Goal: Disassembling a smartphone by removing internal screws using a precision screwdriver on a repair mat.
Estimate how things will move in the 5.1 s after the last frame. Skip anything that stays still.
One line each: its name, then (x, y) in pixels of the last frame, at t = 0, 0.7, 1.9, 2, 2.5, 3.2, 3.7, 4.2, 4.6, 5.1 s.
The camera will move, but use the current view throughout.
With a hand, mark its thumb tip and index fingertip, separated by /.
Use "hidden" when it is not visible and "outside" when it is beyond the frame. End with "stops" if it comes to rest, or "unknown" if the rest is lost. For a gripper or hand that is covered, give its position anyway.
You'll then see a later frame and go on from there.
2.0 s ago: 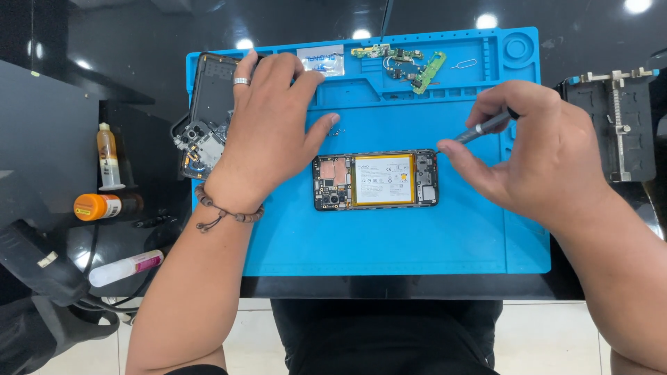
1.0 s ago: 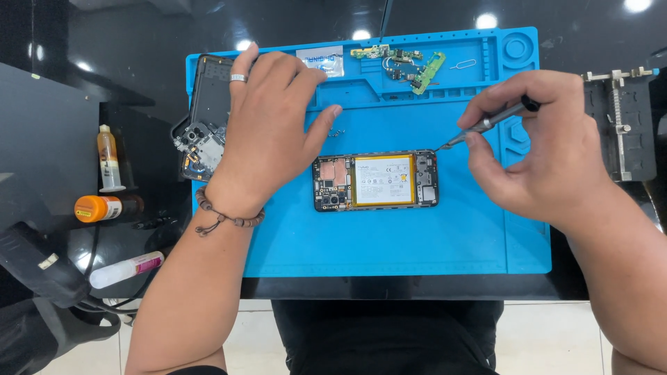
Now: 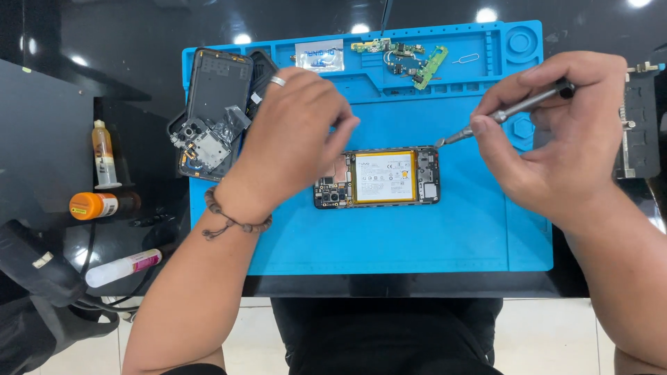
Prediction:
gray precision screwdriver: (501, 115) (479, 131) stops
left hand: (358, 120)/(339, 130) (336, 119)/(325, 115) (342, 120)/(328, 99) (343, 120)/(328, 100) (342, 120)/(328, 100) (344, 121)/(330, 100) (344, 121)/(331, 100) (345, 121)/(332, 98) (345, 121)/(332, 98) (361, 148)/(352, 118)
right hand: (476, 118)/(532, 80) (459, 136)/(489, 102) (452, 140)/(496, 98) (451, 140)/(497, 98) (453, 135)/(498, 92) (465, 138)/(484, 93) (457, 143)/(491, 101) (461, 150)/(483, 99) (457, 145)/(487, 104) (458, 157)/(483, 104)

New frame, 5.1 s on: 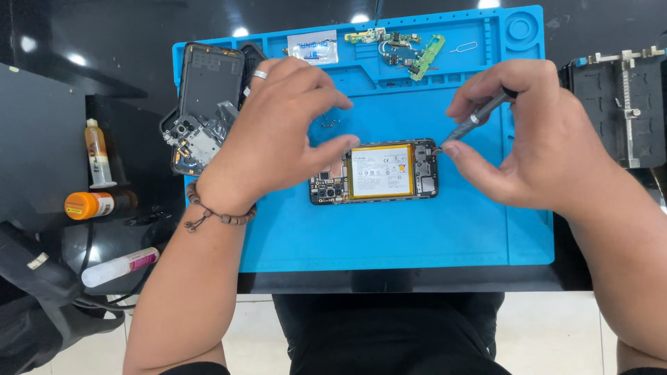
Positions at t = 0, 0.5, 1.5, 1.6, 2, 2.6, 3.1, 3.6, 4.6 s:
left hand: (355, 143)/(345, 112) (380, 205)/(383, 146) (396, 201)/(419, 157) (396, 201)/(420, 157) (397, 203)/(421, 158) stops
right hand: (455, 150)/(480, 95) (456, 143)/(475, 105) (448, 140)/(482, 93) (444, 134)/(494, 89) (457, 138)/(479, 97) (453, 138)/(480, 100) (448, 151)/(476, 95) (459, 140)/(476, 99) (447, 152)/(474, 99)

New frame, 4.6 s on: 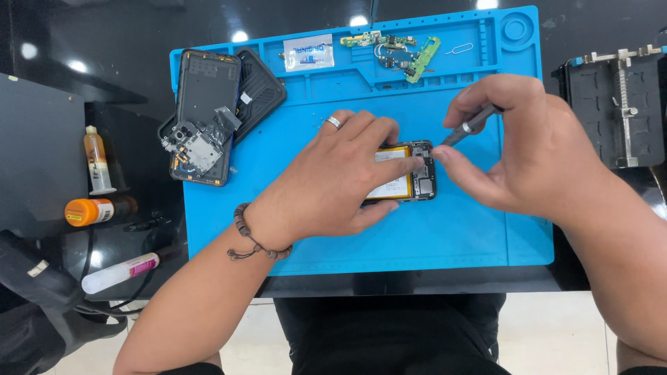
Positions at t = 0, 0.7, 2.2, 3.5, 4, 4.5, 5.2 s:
left hand: (394, 209)/(420, 163) (393, 208)/(419, 160) (394, 211)/(409, 146) (384, 209)/(403, 141) stops
right hand: (444, 154)/(469, 101) (439, 154)/(474, 102) (440, 151)/(480, 100) (452, 152)/(455, 127) (453, 148)/(461, 123) (446, 144)/(481, 103) (447, 145)/(477, 104)

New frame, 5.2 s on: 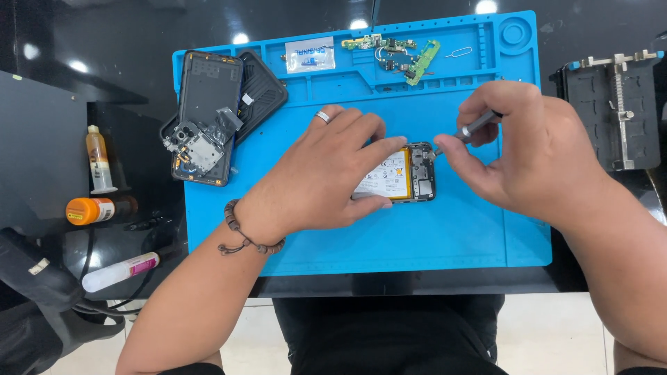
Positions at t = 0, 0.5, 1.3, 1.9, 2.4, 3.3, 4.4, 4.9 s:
right hand: (445, 146)/(475, 105) (435, 159)/(469, 116) (439, 151)/(478, 105) (442, 156)/(462, 112) (458, 150)/(460, 114) (451, 155)/(451, 126) (446, 147)/(471, 113) (440, 153)/(468, 115)

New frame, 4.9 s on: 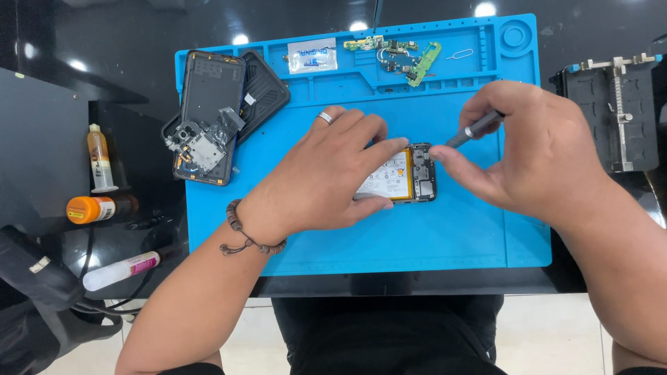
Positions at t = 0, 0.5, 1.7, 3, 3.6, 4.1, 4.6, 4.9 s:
right hand: (441, 153)/(469, 116) (457, 153)/(462, 117) (449, 147)/(473, 109) (445, 147)/(484, 102) (447, 153)/(465, 113) (458, 150)/(465, 118) (449, 145)/(473, 113) (453, 156)/(469, 119)

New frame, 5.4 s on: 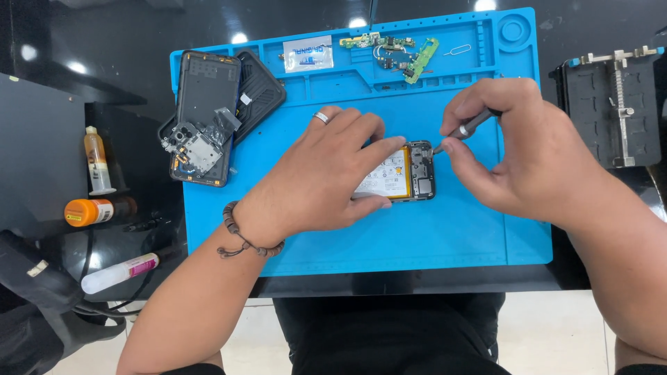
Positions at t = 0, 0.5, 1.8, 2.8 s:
right hand: (451, 144)/(463, 115) (447, 136)/(482, 95) (442, 156)/(464, 112) (446, 142)/(474, 102)

